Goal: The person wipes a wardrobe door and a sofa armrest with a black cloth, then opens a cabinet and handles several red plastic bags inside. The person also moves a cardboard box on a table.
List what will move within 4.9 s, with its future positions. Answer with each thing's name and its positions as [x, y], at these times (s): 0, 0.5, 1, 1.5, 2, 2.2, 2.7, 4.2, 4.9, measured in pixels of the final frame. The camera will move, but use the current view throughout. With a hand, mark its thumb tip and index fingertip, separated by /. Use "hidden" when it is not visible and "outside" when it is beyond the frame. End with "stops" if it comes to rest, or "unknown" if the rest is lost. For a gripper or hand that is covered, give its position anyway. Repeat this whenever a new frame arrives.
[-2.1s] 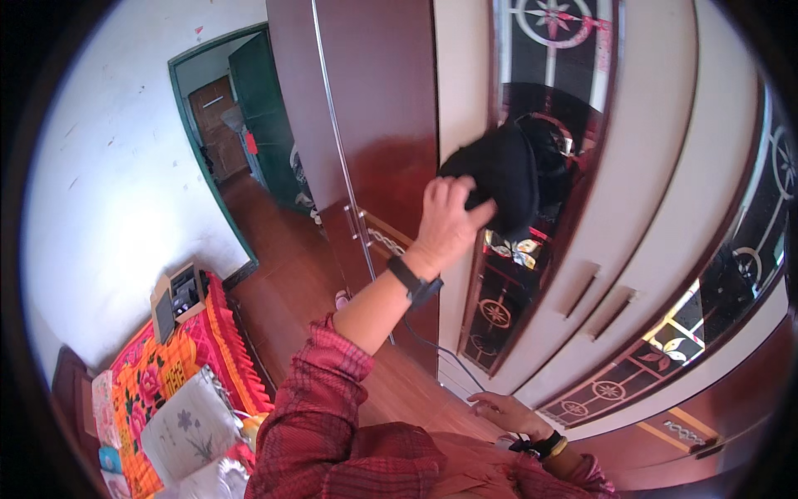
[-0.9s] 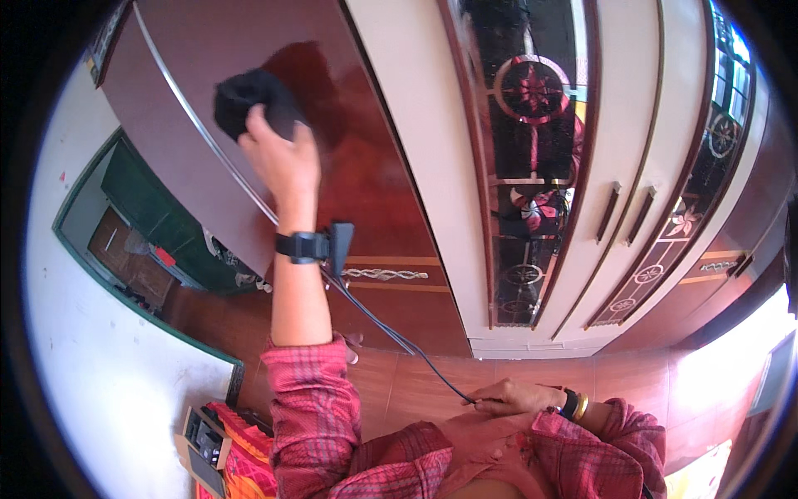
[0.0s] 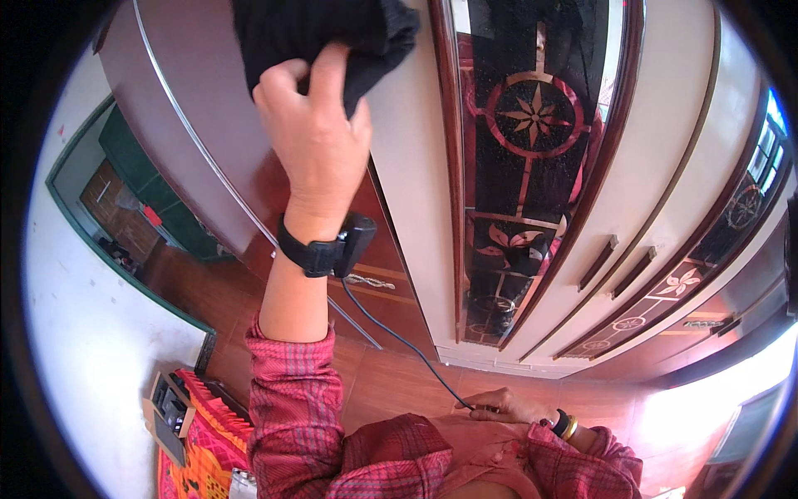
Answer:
black cloth: [324, 40] [379, 184] [275, 125] [320, 220] [185, 153] [151, 140] [272, 289] [551, 130] [573, 345]
left hand: [355, 95]/[353, 49] [397, 228]/[402, 217] [316, 180]/[292, 150] [334, 246]/[343, 236] [208, 175]/[196, 160] [174, 154]/[159, 141] [275, 284]/[263, 275] [547, 217]/[564, 202] [559, 356]/[567, 361]
right hand: [473, 417]/[459, 405] [476, 420]/[465, 411] [473, 425]/[466, 413] [416, 430]/[406, 419] [336, 374]/[330, 361] [320, 344]/[316, 334] [310, 366]/[309, 360] [433, 479]/[446, 464] [453, 496]/[466, 484]

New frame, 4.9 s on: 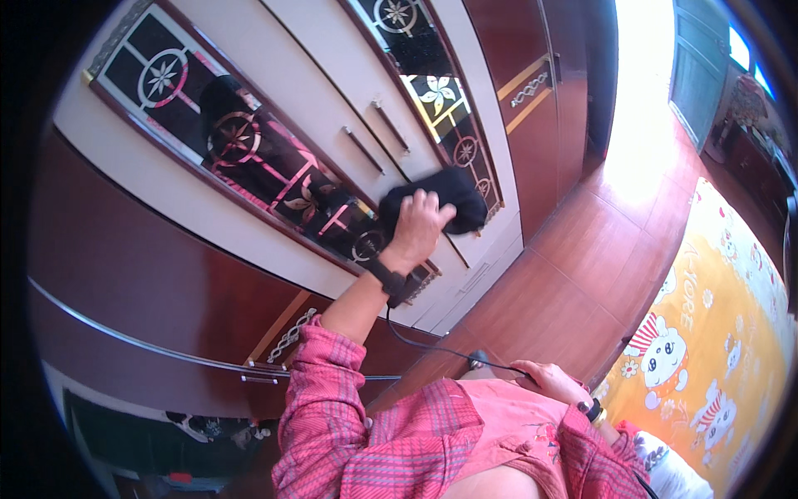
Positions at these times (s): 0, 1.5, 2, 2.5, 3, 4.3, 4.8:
black cloth: [434, 203] [514, 93] [569, 6] [569, 58] [631, 105] [712, 105] [677, 74]
left hand: [436, 220]/[446, 215] [529, 107]/[527, 105] [568, 18]/[577, 13] [581, 68]/[580, 67] [619, 101]/[630, 103] [672, 59]/[676, 65] [652, 45]/[652, 49]
right hand: [518, 382]/[515, 364] [594, 217]/[587, 208] [633, 188]/[628, 179] [645, 161]/[643, 156] [668, 136]/[667, 135] [711, 105]/[715, 109] [700, 112]/[706, 119]

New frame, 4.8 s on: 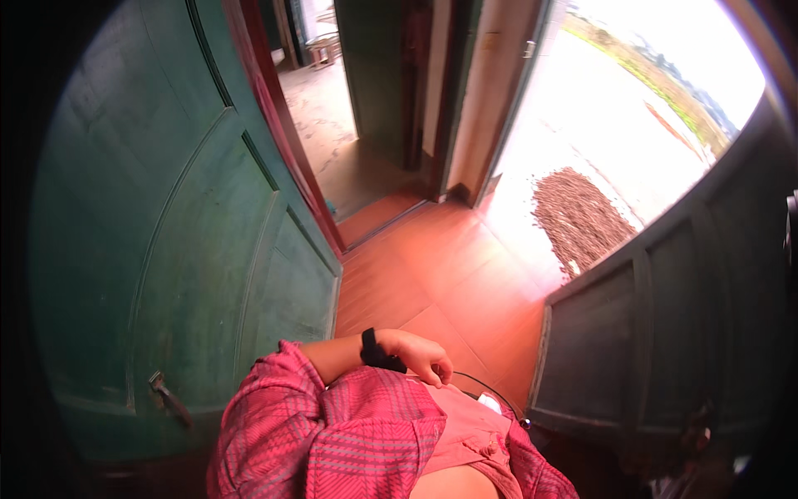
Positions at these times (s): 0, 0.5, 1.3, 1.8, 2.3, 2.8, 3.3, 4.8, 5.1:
black cloth: [524, 390] [529, 267] [443, 146] [343, 73] [300, 68] [268, 61] [259, 53] [249, 38] [248, 38]
left hand: [436, 389]/[440, 387] [429, 255]/[428, 258] [381, 117]/[382, 120] [336, 83]/[332, 82] [303, 74]/[303, 74] [272, 63]/[269, 63] [261, 53]/[261, 55] [250, 39]/[249, 40] [248, 39]/[247, 40]
right hand: [518, 448]/[528, 454] [529, 276]/[533, 270] [446, 151]/[451, 149] [347, 76]/[345, 72] [304, 67]/[301, 68] [291, 64]/[288, 64] [358, 76]/[358, 74] [299, 54]/[300, 57] [286, 44]/[287, 45]

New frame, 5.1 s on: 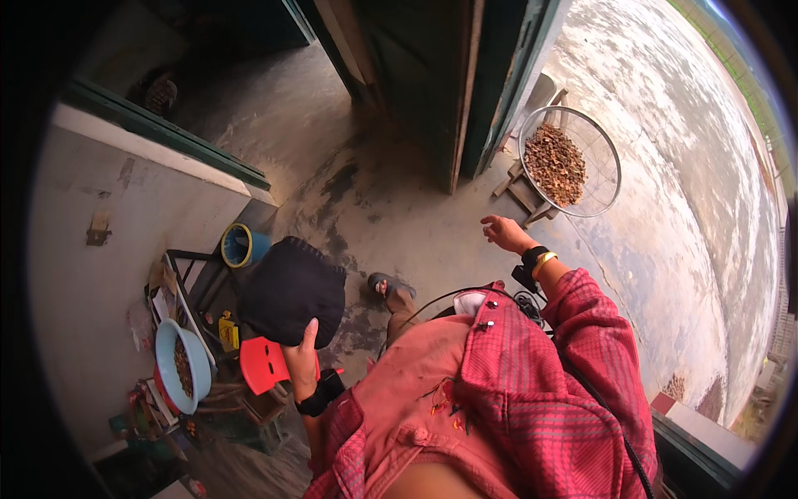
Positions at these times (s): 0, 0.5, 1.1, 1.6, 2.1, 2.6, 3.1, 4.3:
black cloth: [293, 293] [242, 152] [220, 87] [208, 52] [190, 49] [177, 53] [162, 63] [120, 131]
left hand: [311, 320]/[300, 308] [247, 171]/[247, 166] [223, 93]/[224, 95] [209, 56]/[212, 57] [192, 52]/[190, 55] [175, 56]/[177, 56] [161, 67]/[160, 68] [118, 141]/[118, 144]
right hand: [489, 231]/[487, 225] [491, 222]/[492, 222] [362, 80]/[364, 81] [339, 61]/[342, 62] [288, 35]/[290, 36] [185, 50]/[185, 52] [165, 63]/[166, 65] [123, 126]/[122, 130]

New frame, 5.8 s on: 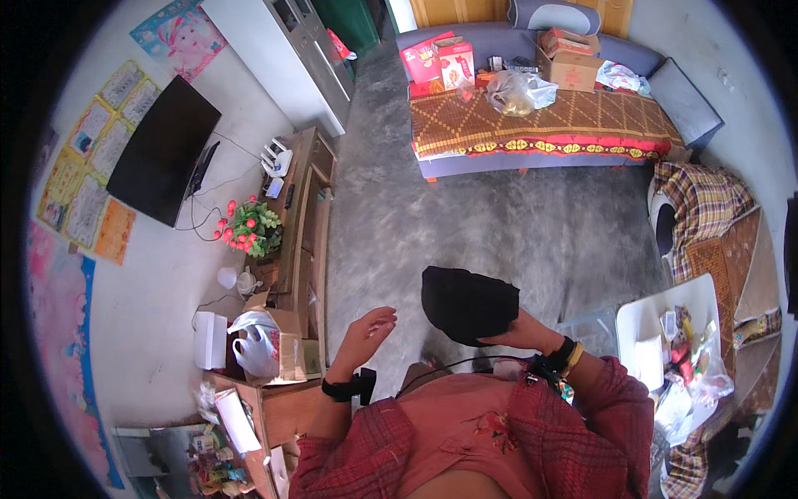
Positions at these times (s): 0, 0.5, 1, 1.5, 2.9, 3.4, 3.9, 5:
black cloth: [469, 304] [436, 187] [412, 130] [427, 108] [460, 115] stops
open red and white cardboard box: [455, 64] [455, 64] [455, 64] [455, 64] [455, 64] [452, 56] [456, 50] [461, 41]
left hand: [391, 325]/[393, 312] [346, 194]/[350, 189] [344, 123]/[348, 122] [353, 86]/[357, 86] [444, 53]/[443, 67] [432, 57]/[436, 60] [437, 50]/[441, 54] [436, 41]/[441, 45]
right hand: [481, 341]/[475, 304] [433, 206]/[438, 196] [413, 135]/[419, 133] [420, 108]/[429, 109] [447, 115]/[454, 119] [445, 104]/[451, 111] [448, 104]/[456, 114] [435, 99]/[437, 101]

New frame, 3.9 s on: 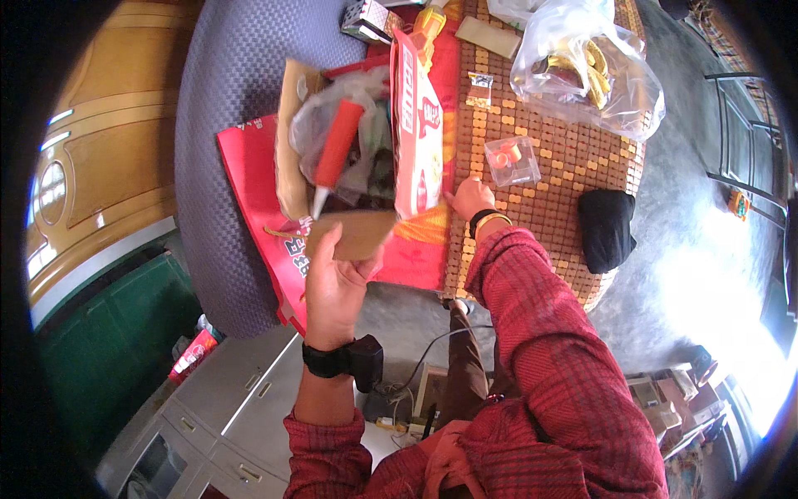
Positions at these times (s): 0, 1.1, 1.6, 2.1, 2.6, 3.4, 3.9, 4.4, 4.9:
black cloth: [607, 228] [607, 228] [607, 228] [607, 228] [601, 225] [579, 225] [603, 209] [570, 296] [558, 369]
open red and white cardboard box: [360, 143] [388, 118] [403, 114] [398, 144] [417, 134] stops
left hand: [339, 230]/[358, 215] [333, 255]/[334, 218] [365, 224]/[364, 196] [397, 274]/[392, 251] [433, 214]/[411, 215] [416, 206]/[400, 202] [414, 252]/[388, 239] [433, 275]/[421, 269] [439, 363]/[433, 338]
right hand: [444, 195]/[474, 184] [420, 224]/[418, 217] [460, 231]/[459, 228] [525, 255]/[525, 245] [567, 234]/[585, 193] [548, 249]/[546, 204] [577, 214]/[591, 185] [550, 303]/[538, 276] [537, 340]/[517, 291]

